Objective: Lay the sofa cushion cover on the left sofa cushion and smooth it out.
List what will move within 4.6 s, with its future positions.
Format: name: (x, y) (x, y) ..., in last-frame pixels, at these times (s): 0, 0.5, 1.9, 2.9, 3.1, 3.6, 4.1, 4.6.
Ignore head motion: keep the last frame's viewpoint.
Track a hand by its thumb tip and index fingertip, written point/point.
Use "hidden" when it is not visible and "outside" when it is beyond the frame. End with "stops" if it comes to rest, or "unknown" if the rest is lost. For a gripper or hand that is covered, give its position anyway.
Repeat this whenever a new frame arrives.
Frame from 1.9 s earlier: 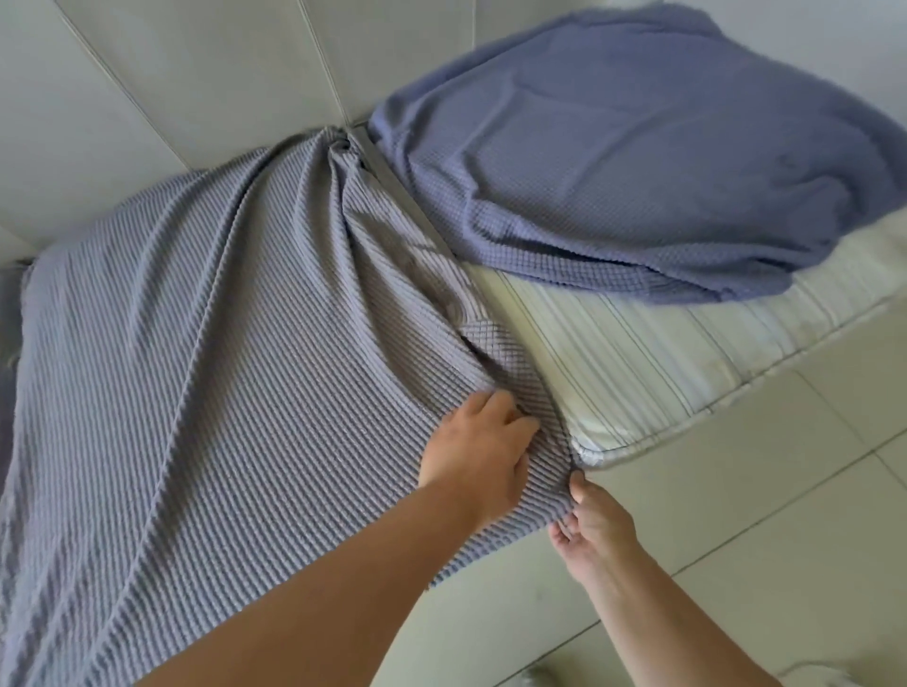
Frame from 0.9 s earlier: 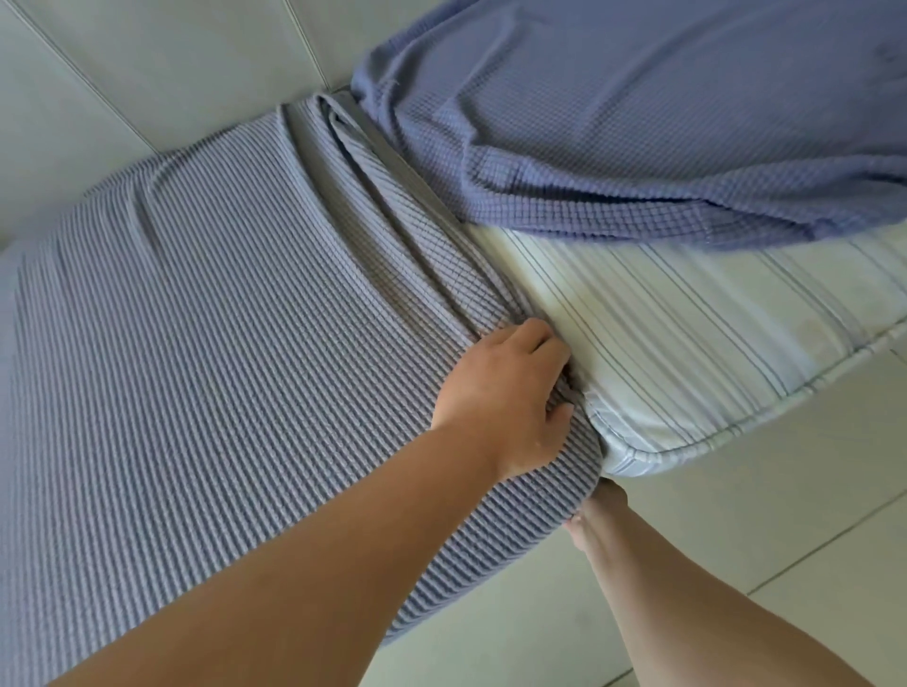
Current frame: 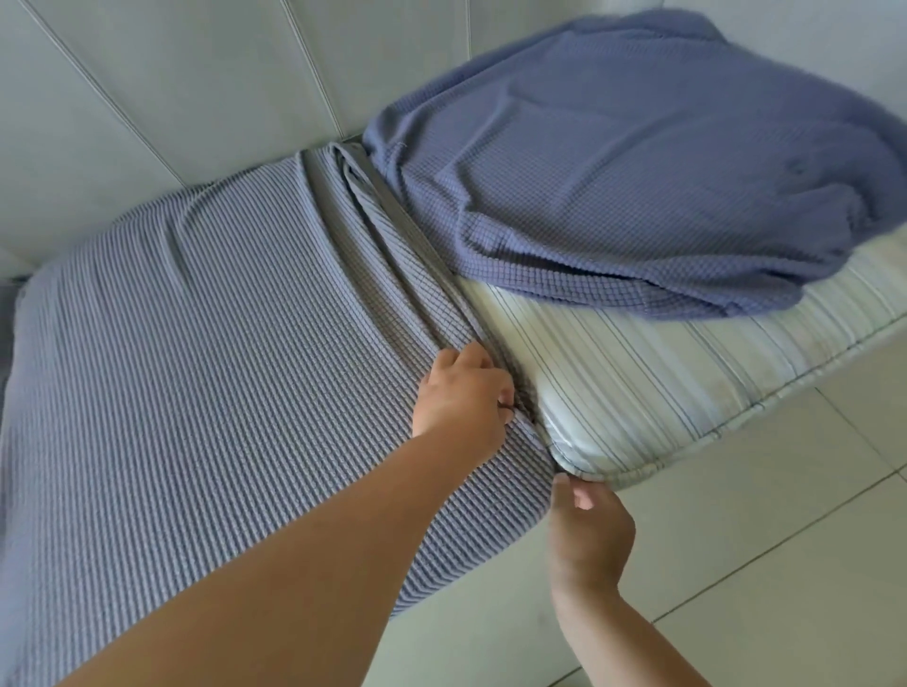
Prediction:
gray ribbed cushion cover: (262, 390) (229, 371) (204, 299) (194, 257) (192, 252) (182, 251) (270, 282) (266, 275)
left hand: (513, 407)/(510, 397) (415, 357)/(412, 334) (338, 227)/(334, 194) (310, 184)/(304, 152) (311, 180)/(305, 150) (300, 170)/(283, 151) (290, 166)/(262, 169) (294, 164)/(264, 173)
right hand: (563, 478)/(554, 489) (466, 367)/(460, 340) (375, 208)/(379, 209) (337, 154)/(352, 159) (357, 146)/(360, 156) (317, 146)/(318, 151) (327, 143)/(343, 159) (337, 145)/(343, 158)

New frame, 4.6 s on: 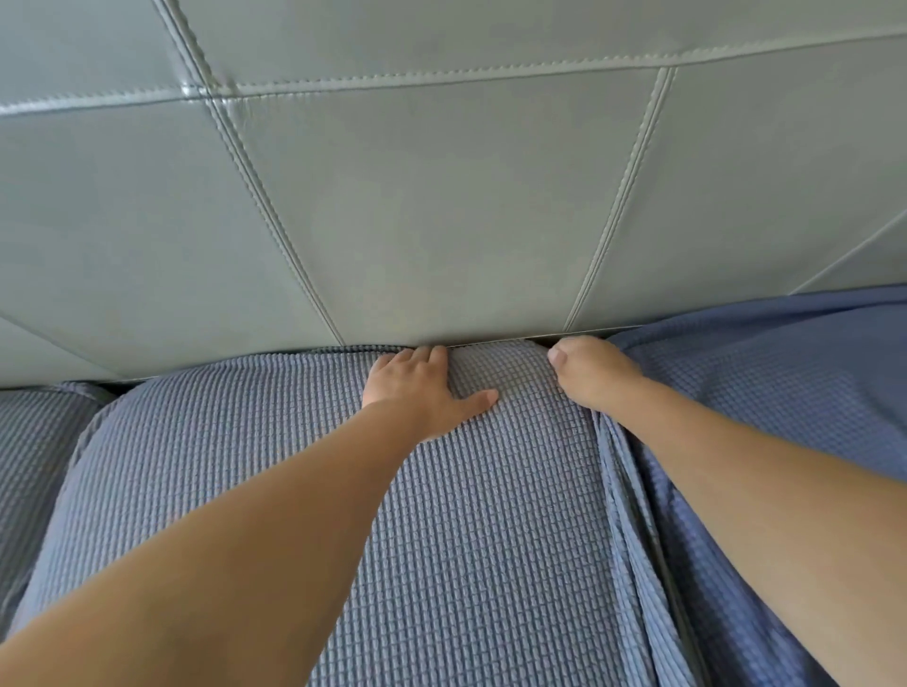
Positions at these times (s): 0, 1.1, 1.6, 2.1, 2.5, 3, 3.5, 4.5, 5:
gray ribbed cushion cover: (404, 538) (297, 498) (348, 510) (346, 526) (343, 532) (332, 485) (350, 444) (347, 557) (346, 566)
left hand: (500, 393)/(442, 351) (561, 448)/(559, 400) (622, 504)/(629, 430) (637, 513)/(630, 457) (622, 491)/(620, 446) (602, 461)/(595, 419) (602, 430)/(599, 394) (647, 614)/(639, 531) (672, 678)/(659, 588)
right hand: (557, 358)/(558, 378) (591, 389)/(590, 377) (639, 454)/(639, 430) (634, 437)/(626, 438) (604, 434)/(586, 447) (593, 414)/(563, 426) (600, 417)/(576, 423) (649, 530)/(619, 545) (673, 580)/(641, 592)

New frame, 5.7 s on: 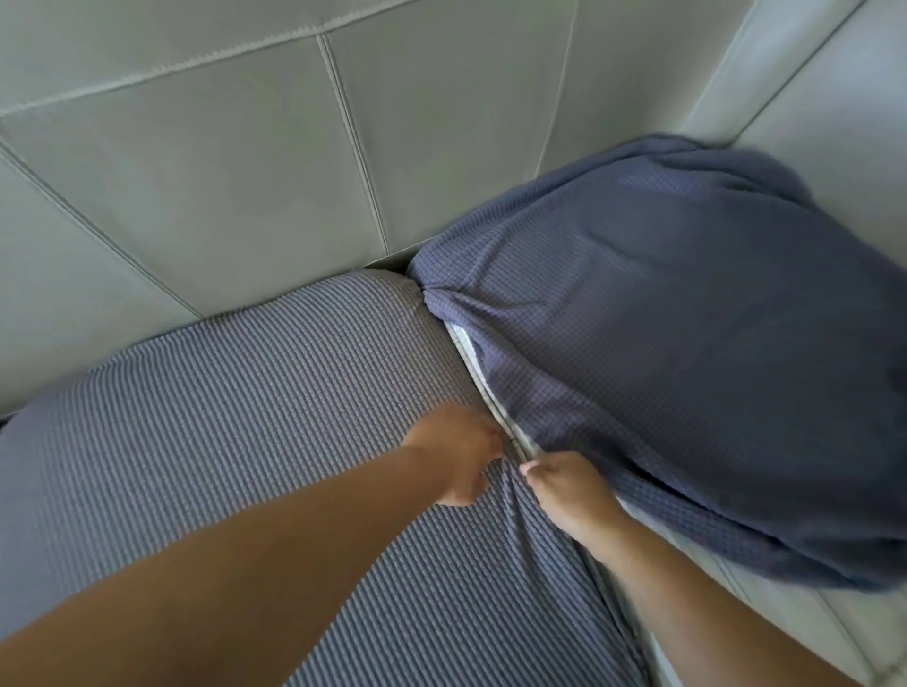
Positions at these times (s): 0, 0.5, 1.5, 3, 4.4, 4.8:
gray ribbed cushion cover: (276, 467) (296, 458) (300, 504) (292, 550) (289, 630) (280, 632)
left hand: (493, 478)/(503, 450) (512, 511)/(514, 455) (543, 537)/(509, 499) outside/(598, 624) outside unknown
right hand: (527, 467)/(519, 494) (512, 506)/(517, 487) (552, 573)/(553, 552) (601, 678)/outside outside unknown

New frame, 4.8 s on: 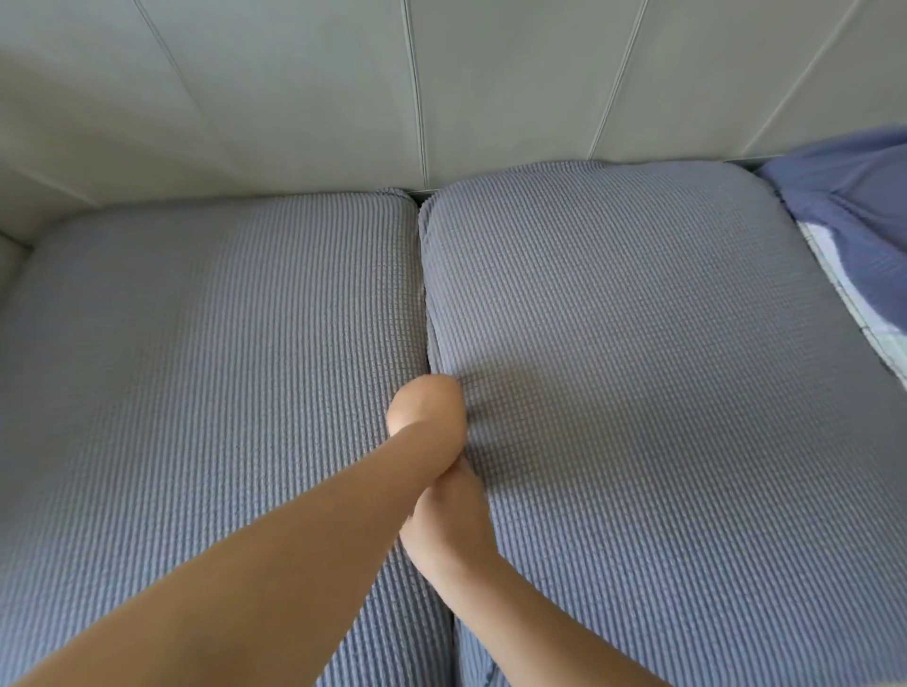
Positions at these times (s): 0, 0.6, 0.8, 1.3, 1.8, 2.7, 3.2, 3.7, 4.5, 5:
gray ribbed cushion cover: (667, 386) (663, 387) (658, 379) (661, 385) (657, 385) (642, 402) (612, 366) stops
blue-purple waffle cushion cover: (857, 212) (857, 212) (857, 212) (857, 212) (857, 212) (857, 212) (857, 212) (857, 212) (857, 212) outside

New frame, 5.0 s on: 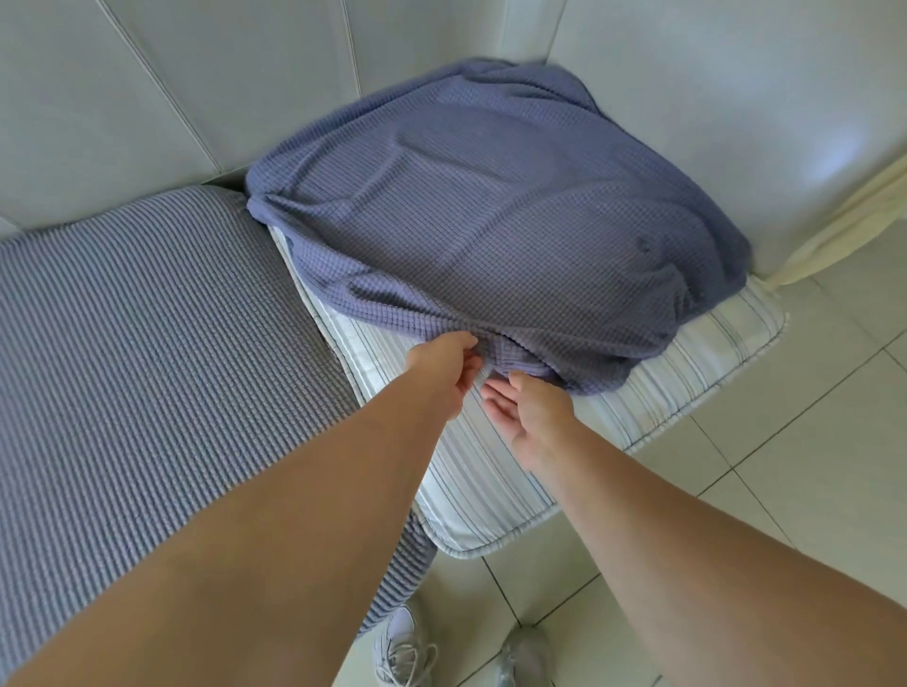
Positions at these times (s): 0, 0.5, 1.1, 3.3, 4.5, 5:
blue-purple waffle cushion cover: (496, 220) (503, 219) (487, 231) (461, 290) (464, 293) (457, 287)
left hand: (476, 345)/(473, 344) (464, 341)/(465, 329) (439, 370)/(443, 359) (436, 547)/(412, 547) (448, 564)/(465, 574) (530, 515)/(505, 497)
right hand: (507, 378)/(491, 380) (513, 348)/(503, 348) (509, 398)/(515, 394) (515, 543)/(511, 542) (526, 531)/(528, 535) (550, 456)/(568, 468)

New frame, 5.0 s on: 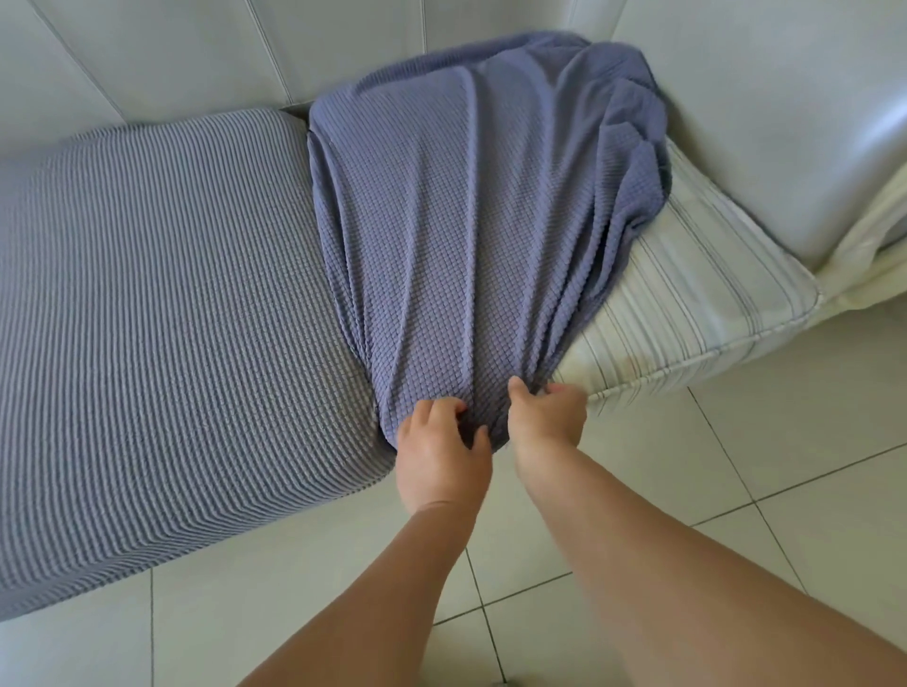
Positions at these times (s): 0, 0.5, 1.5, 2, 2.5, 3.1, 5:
blue-purple waffle cushion cover: (475, 227) (474, 220) (514, 230) (528, 234) (530, 231) (519, 215) (550, 213)
left hand: (480, 422)/(461, 403) (510, 420)/(484, 398) (629, 351)/(613, 350) (657, 363)/(652, 359) (665, 359)/(661, 361) (697, 335)/(691, 315) (800, 342)/(806, 318)
right hand: (516, 375)/(531, 391) (566, 383)/(555, 384) (619, 311)/(627, 321) (712, 367)/(734, 383) (678, 288)/(691, 306) (729, 300)/(782, 314) (764, 325)/(774, 313)

